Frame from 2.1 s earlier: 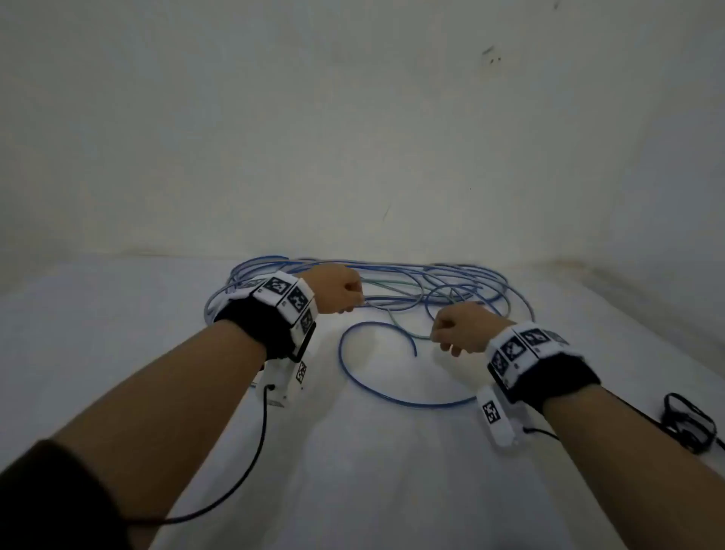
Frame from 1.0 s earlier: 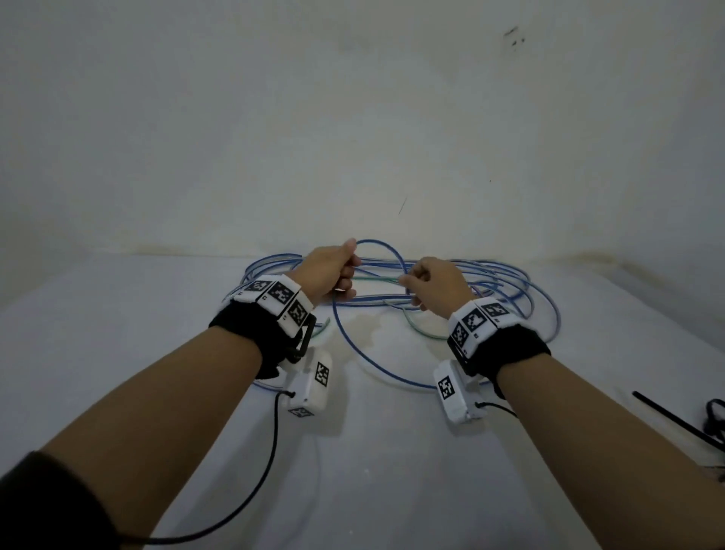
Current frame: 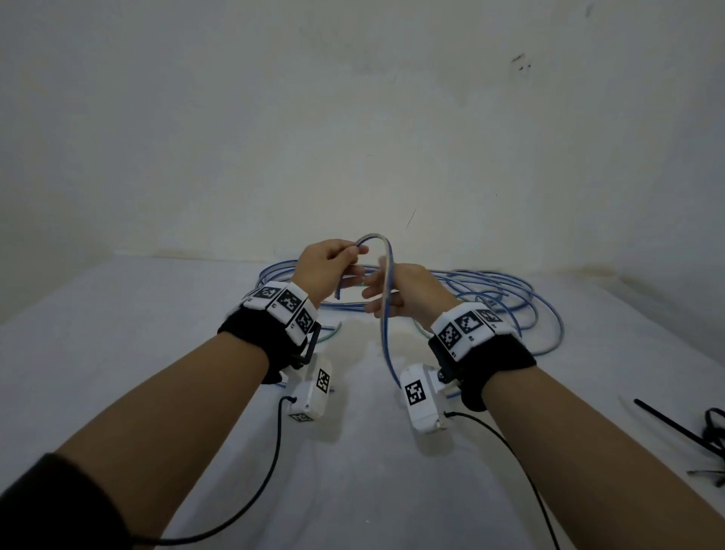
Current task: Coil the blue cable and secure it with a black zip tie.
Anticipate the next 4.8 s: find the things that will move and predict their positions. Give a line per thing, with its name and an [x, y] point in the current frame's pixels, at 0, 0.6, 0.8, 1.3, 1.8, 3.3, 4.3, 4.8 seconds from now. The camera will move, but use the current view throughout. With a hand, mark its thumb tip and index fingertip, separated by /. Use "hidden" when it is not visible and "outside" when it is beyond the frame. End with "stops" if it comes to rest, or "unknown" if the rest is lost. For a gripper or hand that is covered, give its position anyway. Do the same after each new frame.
blue cable: [385, 335] [389, 326] [391, 246] [353, 267] [336, 289] [354, 276] [345, 254] [381, 277]
left hand: [353, 249]/[363, 251] [314, 244]/[329, 259] [320, 234]/[328, 244] [321, 208]/[329, 217] [340, 249]/[332, 264] [325, 232]/[332, 253] [353, 257]/[344, 266] [340, 262]/[329, 277]
right hand: [378, 258]/[365, 285] [383, 272]/[388, 259] [410, 256]/[397, 245] [375, 277]/[369, 279] [344, 300]/[346, 290] [386, 258]/[368, 243] [368, 284]/[359, 285] [402, 276]/[405, 278]

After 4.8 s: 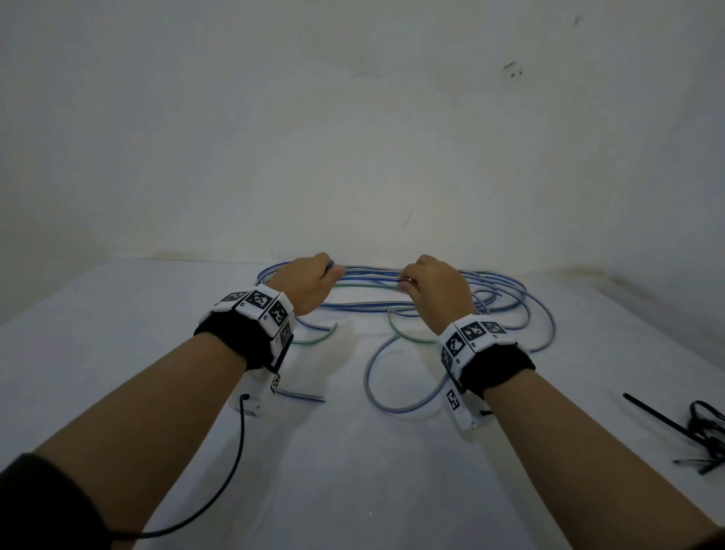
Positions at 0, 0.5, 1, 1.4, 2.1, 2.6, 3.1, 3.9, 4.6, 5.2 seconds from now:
blue cable: [379, 277] [367, 271] [352, 288] [356, 300] [352, 251] [368, 256] [364, 283] [356, 261] [372, 258] [401, 286]
left hand: [339, 262]/[328, 277] [354, 258]/[349, 282] [345, 245]/[344, 285] [348, 247]/[347, 272] [328, 221]/[341, 233] [361, 265]/[357, 277] [349, 254]/[351, 275] [335, 239]/[347, 249] [336, 231]/[372, 247] [376, 235]/[393, 268]
right hand: [400, 276]/[402, 278] [402, 268]/[400, 272] [403, 265]/[399, 284] [398, 244]/[392, 263] [385, 294]/[384, 299] [365, 292]/[370, 288] [387, 275]/[377, 257] [389, 289]/[392, 282] [379, 289]/[380, 290] [417, 276]/[406, 287]

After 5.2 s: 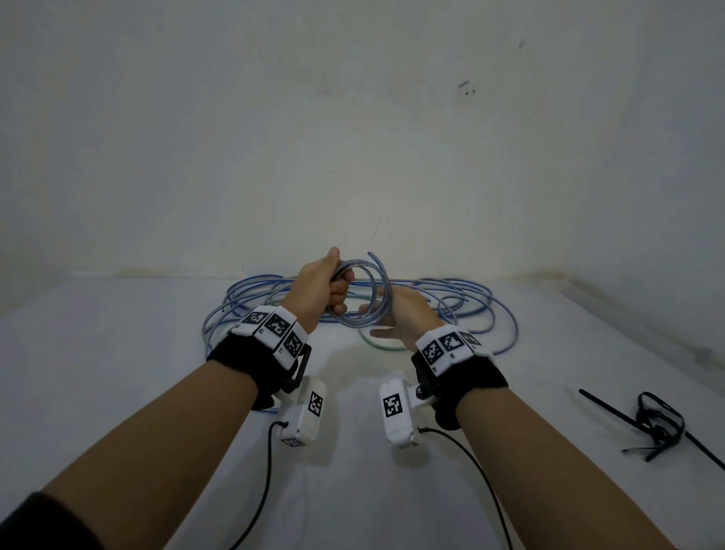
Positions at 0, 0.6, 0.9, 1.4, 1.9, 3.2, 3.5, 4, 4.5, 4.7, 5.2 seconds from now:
blue cable: [360, 294] [361, 305] [366, 315] [377, 316] [391, 306] [593, 349] [576, 340] [504, 318] [377, 307] [350, 301] [324, 302]
black zip tie: [660, 409] [660, 409] [660, 409] [660, 409] [660, 409] [665, 411] [642, 387] [563, 310] [433, 292] [402, 276] [342, 261]
left hand: [335, 245]/[351, 277] [345, 254]/[343, 261] [357, 263]/[356, 283] [363, 272]/[367, 284] [375, 272]/[388, 280] [581, 314]/[588, 331] [564, 307]/[571, 325] [489, 289]/[494, 304] [367, 274]/[372, 291] [340, 269]/[345, 285] [310, 266]/[322, 287]
right hand: [379, 284]/[368, 294] [381, 278]/[368, 278] [378, 274]/[365, 278] [380, 278]/[372, 282] [403, 271]/[404, 273] [637, 399]/[679, 413] [636, 401]/[650, 408] [571, 308]/[553, 297] [421, 280]/[425, 283] [398, 268]/[391, 268] [340, 264]/[338, 264]

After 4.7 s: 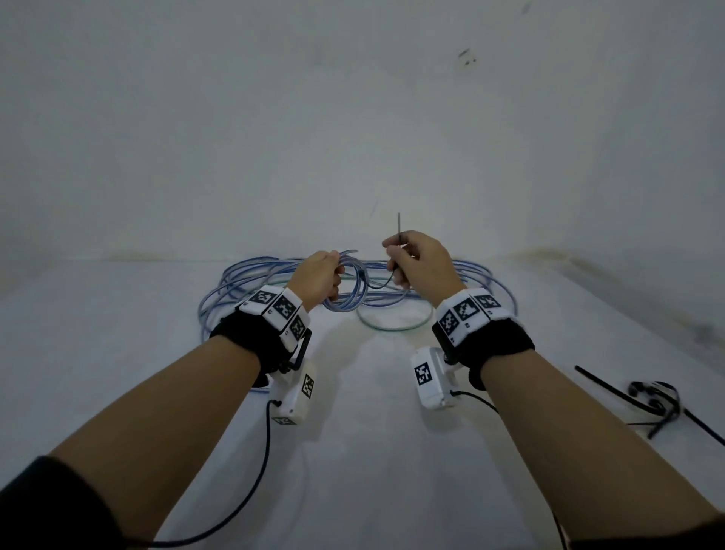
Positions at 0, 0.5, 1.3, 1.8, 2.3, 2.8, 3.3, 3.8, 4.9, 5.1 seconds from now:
blue cable: [346, 284] [309, 284] [293, 279] [296, 286] [293, 294] [298, 296] [292, 300] [296, 309] [301, 307] [302, 312]
black zip tie: [398, 257] [330, 242] [309, 250] [310, 256] [313, 257] [314, 259] [309, 265] [319, 267] [311, 265] [319, 258]
left hand: [335, 252]/[339, 268] [304, 249]/[317, 270] [300, 238]/[303, 245] [303, 241]/[305, 246] [310, 250]/[310, 256] [312, 251]/[314, 257] [307, 255]/[310, 257] [313, 266]/[324, 268] [315, 260]/[317, 266] [320, 273]/[321, 271]
right hand: [394, 250]/[387, 250] [334, 246]/[331, 246] [322, 239]/[316, 250] [320, 250]/[324, 257] [326, 248]/[328, 257] [326, 243]/[326, 243] [320, 250]/[320, 259] [340, 246]/[340, 250] [321, 255]/[324, 268] [326, 265]/[325, 269]

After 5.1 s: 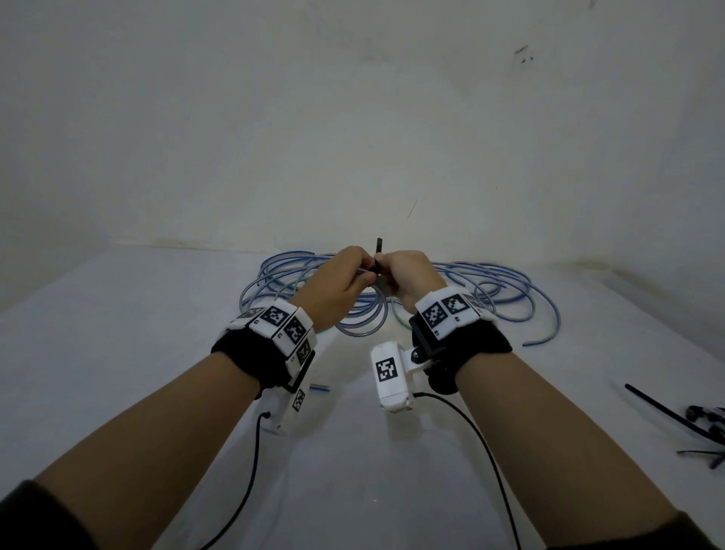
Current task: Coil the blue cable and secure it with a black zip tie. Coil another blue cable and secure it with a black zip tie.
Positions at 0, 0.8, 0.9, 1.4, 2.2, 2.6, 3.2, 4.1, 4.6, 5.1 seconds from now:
blue cable: [362, 308] [293, 275] [271, 270] [158, 266] [116, 306] stops
black zip tie: [378, 255] [281, 222] [260, 220] [163, 224] [141, 275] [146, 276] [154, 276] stops
second blue cable: hidden hidden hidden hidden hidden hidden hidden [480, 312] [443, 246] [399, 217]
left hand: [371, 270]/[370, 268] [286, 238]/[300, 238] [259, 240]/[279, 236] [135, 238]/[146, 242] [102, 272]/[100, 281] [215, 227]/[214, 231] [384, 274]/[383, 279] [405, 269]/[400, 258] [434, 262]/[441, 270] [346, 192]/[360, 203]
right hand: [374, 262]/[374, 266] [295, 233]/[296, 253] [275, 236]/[277, 251] [180, 248]/[170, 252] [137, 293]/[147, 292] [252, 279]/[255, 285] [430, 310]/[418, 303] [491, 293]/[491, 306] [450, 237]/[443, 226] [410, 245]/[406, 250]

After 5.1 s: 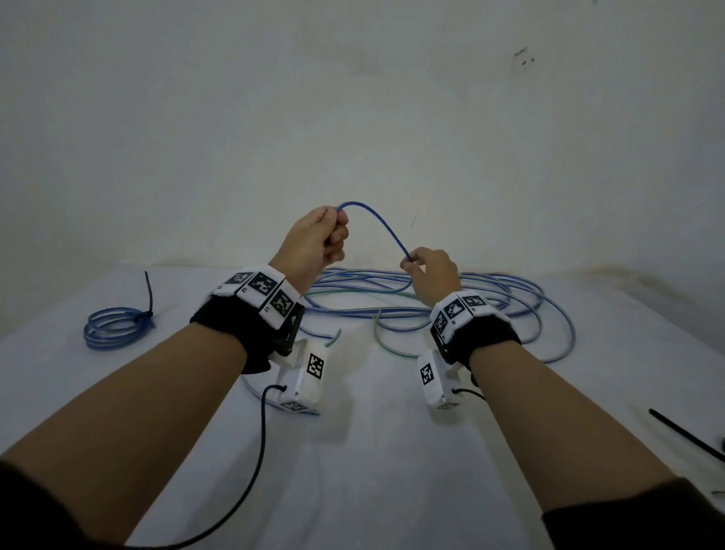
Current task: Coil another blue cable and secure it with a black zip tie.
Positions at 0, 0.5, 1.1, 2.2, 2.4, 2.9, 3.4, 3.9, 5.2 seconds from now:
second blue cable: [391, 232] [374, 222] [338, 235] [519, 166] [494, 208] [417, 271] [411, 276] [416, 239] [320, 293]
left hand: [331, 210]/[344, 221] [292, 237]/[308, 243] [218, 232]/[229, 239] [376, 269]/[387, 281] [360, 254]/[373, 261] [332, 257]/[345, 261] [328, 252]/[343, 250] [364, 244]/[377, 248] [289, 243]/[300, 246]
right hand: [406, 260]/[403, 265] [407, 242]/[404, 244] [354, 312]/[356, 313] [541, 213]/[537, 215] [517, 286]/[519, 262] [393, 359]/[392, 348] [487, 299]/[481, 301] [409, 263]/[424, 218] [333, 299]/[321, 294]

